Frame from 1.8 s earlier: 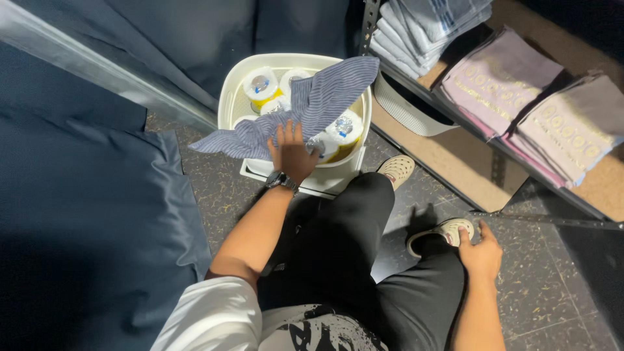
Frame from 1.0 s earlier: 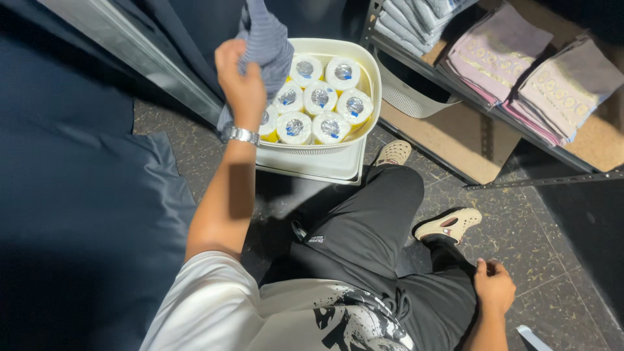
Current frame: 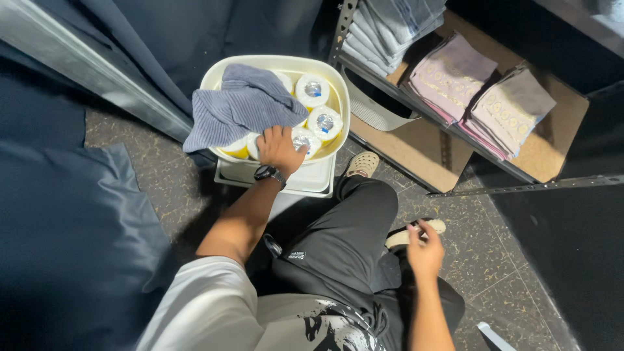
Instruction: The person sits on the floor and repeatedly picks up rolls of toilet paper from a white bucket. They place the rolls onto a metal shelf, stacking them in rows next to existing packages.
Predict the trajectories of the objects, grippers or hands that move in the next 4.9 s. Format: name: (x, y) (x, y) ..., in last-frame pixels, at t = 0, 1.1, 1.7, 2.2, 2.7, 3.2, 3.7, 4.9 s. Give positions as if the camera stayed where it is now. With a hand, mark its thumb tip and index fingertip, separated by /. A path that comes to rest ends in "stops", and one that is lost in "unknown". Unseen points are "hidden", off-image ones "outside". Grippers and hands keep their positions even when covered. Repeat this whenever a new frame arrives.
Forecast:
yellow-wrapped toilet paper roll: (304, 144) (299, 140) (373, 98) hidden hidden hidden hidden hidden
left hand: (304, 147)/(290, 136) (294, 136)/(288, 134) (343, 120)/(341, 75) outside unknown
right hand: (411, 227)/(421, 222) (291, 169)/(320, 128) (386, 110)/(434, 47) outside unknown

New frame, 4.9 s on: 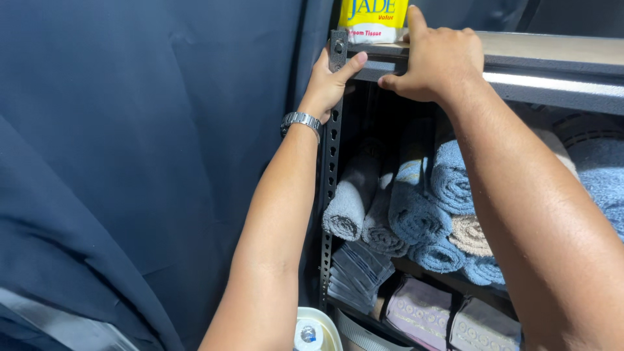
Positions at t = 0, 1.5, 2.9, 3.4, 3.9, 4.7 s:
left hand: (363, 57)/(351, 40) (352, 55)/(341, 37) (352, 76)/(339, 63) (306, 313)/(301, 275) outside outside
right hand: (378, 83)/(412, 28) (375, 85)/(410, 23) (377, 98)/(408, 31) (310, 309)/(319, 273) outside outside

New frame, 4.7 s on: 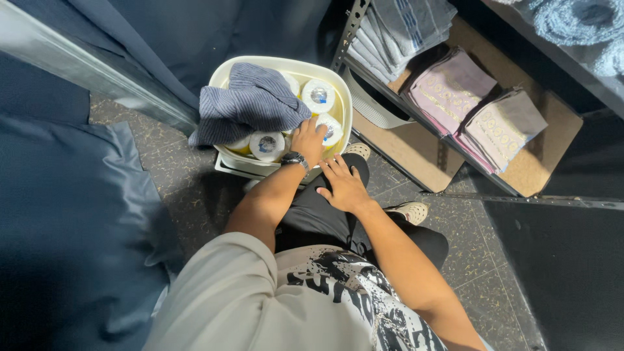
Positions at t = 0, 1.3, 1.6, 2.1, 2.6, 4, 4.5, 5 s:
yellow-wrapped toilet paper roll: (328, 131) (470, 125) outside hidden hidden hidden hidden hidden
left hand: (323, 147)/(323, 129) (416, 132)/(412, 82) outside unknown
right hand: (317, 190)/(321, 162) (433, 144)/(468, 116) outside unknown

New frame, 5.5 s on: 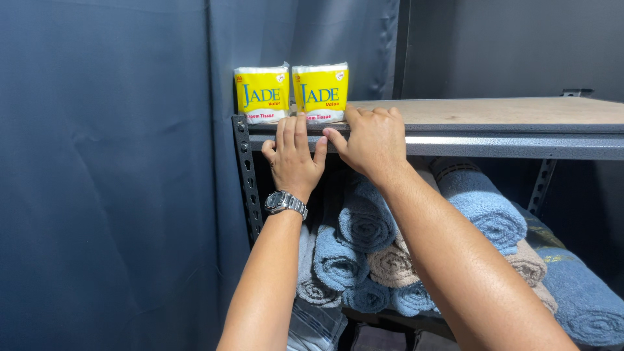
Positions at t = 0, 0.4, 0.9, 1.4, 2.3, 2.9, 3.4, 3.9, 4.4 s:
yellow-wrapped toilet paper roll: (321, 93) (320, 93) (316, 96) (318, 99) (310, 110) (308, 114) stops
left hand: (324, 138)/(303, 113) (324, 139)/(303, 115) (325, 139)/(302, 117) (323, 144)/(299, 121) (322, 146)/(301, 122) (324, 146)/(300, 122) (309, 189)/(293, 162) outside outside
right hand: (329, 130)/(351, 112) (330, 130)/(349, 111) (327, 135)/(353, 122) (324, 133)/(352, 124) (326, 134)/(344, 122) (328, 137)/(348, 120) unknown

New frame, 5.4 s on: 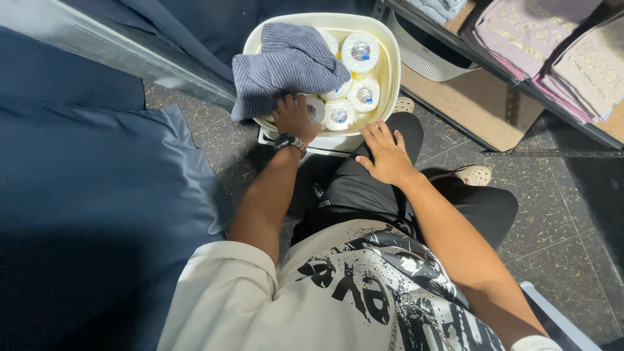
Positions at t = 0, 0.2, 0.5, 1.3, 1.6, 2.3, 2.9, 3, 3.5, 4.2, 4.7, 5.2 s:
yellow-wrapped toilet paper roll: (309, 110) (311, 113) (319, 109) (494, 98) (587, 113) hidden hidden hidden hidden hidden hidden hidden
left hand: (319, 126)/(303, 101) (321, 129)/(303, 104) (331, 123)/(313, 90) (466, 115)/(469, 55) (566, 132)/(585, 56) unknown
right hand: (357, 160)/(361, 130) (357, 160)/(362, 132) (359, 161)/(364, 131) (519, 127)/(497, 116) (600, 140)/(606, 130) unknown

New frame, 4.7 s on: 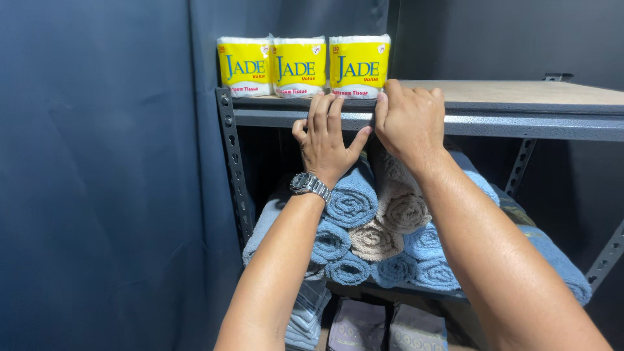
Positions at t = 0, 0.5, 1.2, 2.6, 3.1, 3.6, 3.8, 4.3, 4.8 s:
left hand: (371, 131)/(341, 98) (361, 125)/(340, 101) (359, 131)/(339, 102) (368, 149)/(336, 131) (309, 235)/(301, 214) outside outside outside outside
right hand: (382, 93)/(387, 94) (372, 96)/(396, 91) (374, 97)/(383, 94) (364, 117)/(388, 91) unknown

